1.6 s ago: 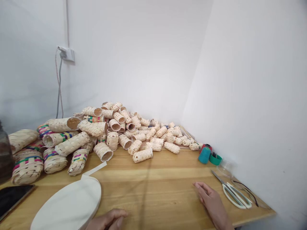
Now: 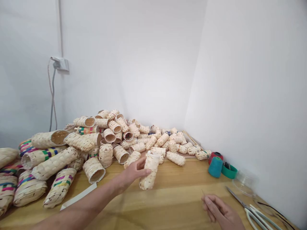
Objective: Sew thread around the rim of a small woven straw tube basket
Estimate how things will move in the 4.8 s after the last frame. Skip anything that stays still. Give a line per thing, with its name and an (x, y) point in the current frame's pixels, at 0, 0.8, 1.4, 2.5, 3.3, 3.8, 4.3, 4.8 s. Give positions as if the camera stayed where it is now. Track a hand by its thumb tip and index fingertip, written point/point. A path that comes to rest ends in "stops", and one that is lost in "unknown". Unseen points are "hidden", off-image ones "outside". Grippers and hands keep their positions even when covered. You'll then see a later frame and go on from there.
small woven straw tube basket: (149, 172) (148, 178) (149, 185) (146, 192) (144, 192) (146, 190) (142, 191) (142, 191)
left hand: (153, 171)/(156, 158) (146, 192)/(148, 169) (151, 190)/(154, 177) (148, 189)/(152, 192) (147, 190)/(151, 194) (151, 190)/(152, 192) (148, 186)/(149, 189) (147, 183)/(152, 184)
right hand: (205, 197)/(203, 207) (164, 171)/(160, 170) (164, 172)/(160, 173) (155, 189)/(151, 190) (154, 187)/(156, 195) (156, 184)/(154, 190) (154, 186)/(151, 187) (153, 183)/(151, 186)

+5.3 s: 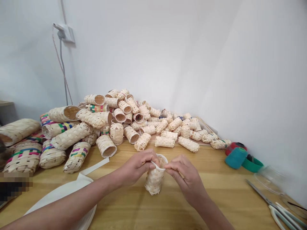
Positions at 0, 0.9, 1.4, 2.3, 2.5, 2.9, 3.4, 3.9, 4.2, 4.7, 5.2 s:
small woven straw tube basket: (155, 176) (156, 179) (156, 178) (155, 185) (154, 189) (152, 189) (162, 175) (165, 172) (165, 174) (165, 174) (166, 178)
flat roll of white tape: (61, 203) (61, 203) (61, 203) (61, 203) (61, 203) (61, 203) (61, 203) (61, 203) (60, 229) outside (44, 220)
thin sewing needle with thread: hidden (175, 176) hidden hidden hidden hidden (185, 171) (182, 164) (180, 160) (177, 154) hidden
left hand: (158, 164)/(158, 170) (160, 170)/(162, 166) (154, 159)/(158, 157) (156, 158)/(157, 164) (161, 169)/(163, 170) (152, 171)/(157, 174) (151, 142)/(152, 149) (145, 166)/(142, 174) (91, 194)/(106, 184) (75, 208)/(94, 197) (171, 158)/(180, 155)
right hand: (168, 169)/(164, 167) (167, 172)/(164, 173) (167, 173)/(165, 176) (167, 180)/(165, 185) (166, 183)/(164, 189) (165, 186)/(163, 192) (174, 167)/(173, 169) (177, 162)/(176, 163) (176, 162)/(175, 164) (177, 161)/(175, 163) (176, 163)/(175, 166)

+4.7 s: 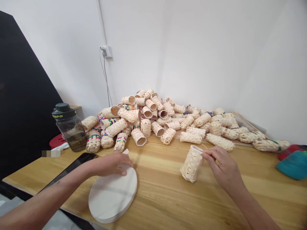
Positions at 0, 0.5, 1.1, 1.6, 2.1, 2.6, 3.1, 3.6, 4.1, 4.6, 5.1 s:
small woven straw tube basket: (192, 164) (193, 167) (193, 163) (193, 165) (194, 162) (195, 162) (194, 166) (189, 169) stops
flat roll of white tape: (113, 192) (112, 174) stops
thin sewing needle with thread: (205, 148) hidden hidden hidden hidden hidden hidden (216, 159) (211, 163) (211, 166) (215, 168)
left hand: (125, 174)/(136, 171) (198, 149)/(208, 148) (179, 147)/(185, 143) (188, 155)/(193, 151) (196, 167)/(201, 152) (196, 166)/(201, 152) (195, 164)/(195, 149) (194, 158)/(194, 159) (190, 154)/(192, 157) (192, 155)/(194, 162) (194, 157)/(191, 165)
right hand: (205, 154)/(203, 157) (204, 155)/(202, 159) (205, 155)/(203, 159) (208, 153)/(206, 158) (210, 151)/(208, 158) (211, 151)/(209, 158) (209, 153)/(209, 160) (208, 157)/(201, 155) (200, 159)/(197, 159) (198, 160)/(197, 164) (200, 159)/(198, 164)

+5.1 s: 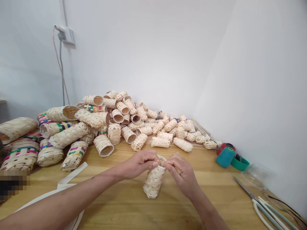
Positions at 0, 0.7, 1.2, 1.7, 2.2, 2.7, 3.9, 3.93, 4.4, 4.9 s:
small woven straw tube basket: (154, 179) (155, 178) (155, 177) (155, 179) (158, 184) (157, 187) (153, 183) (157, 184) (162, 188) (164, 190)
left hand: (161, 164)/(158, 172) (159, 162)/(163, 166) (161, 165)/(161, 169) (163, 171)/(161, 174) (165, 180)/(166, 184) (166, 181)/(166, 185) (160, 168)/(160, 176) (160, 168)/(159, 175) (161, 168)/(164, 174) (163, 172)/(163, 178)
right hand: (167, 165)/(164, 169) (165, 165)/(166, 170) (176, 157)/(174, 156) (177, 157)/(173, 157) (167, 163)/(163, 167) (165, 165)/(173, 173) (166, 174)/(165, 176) (167, 173)/(166, 173) (167, 173)/(173, 178) (172, 174)/(174, 180)

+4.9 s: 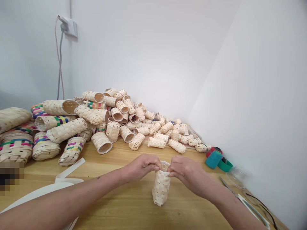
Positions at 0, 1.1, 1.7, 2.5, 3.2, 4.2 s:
small woven straw tube basket: (162, 185) (169, 186) (162, 186) (162, 183) (162, 186) (163, 187)
left hand: (163, 168)/(161, 174) (168, 174)/(170, 176) (164, 168)/(169, 171) (166, 170)/(164, 176) (168, 179)/(167, 181) (168, 182)/(170, 184)
right hand: (169, 171)/(170, 177) (175, 176)/(174, 181) (172, 172)/(173, 179) (186, 167)/(180, 161) (183, 170)/(173, 173) (177, 170)/(171, 180)

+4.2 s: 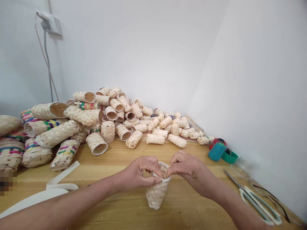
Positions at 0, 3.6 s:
small woven straw tube basket: (158, 187) (133, 139)
left hand: (163, 182)/(166, 183) (131, 131)/(132, 131)

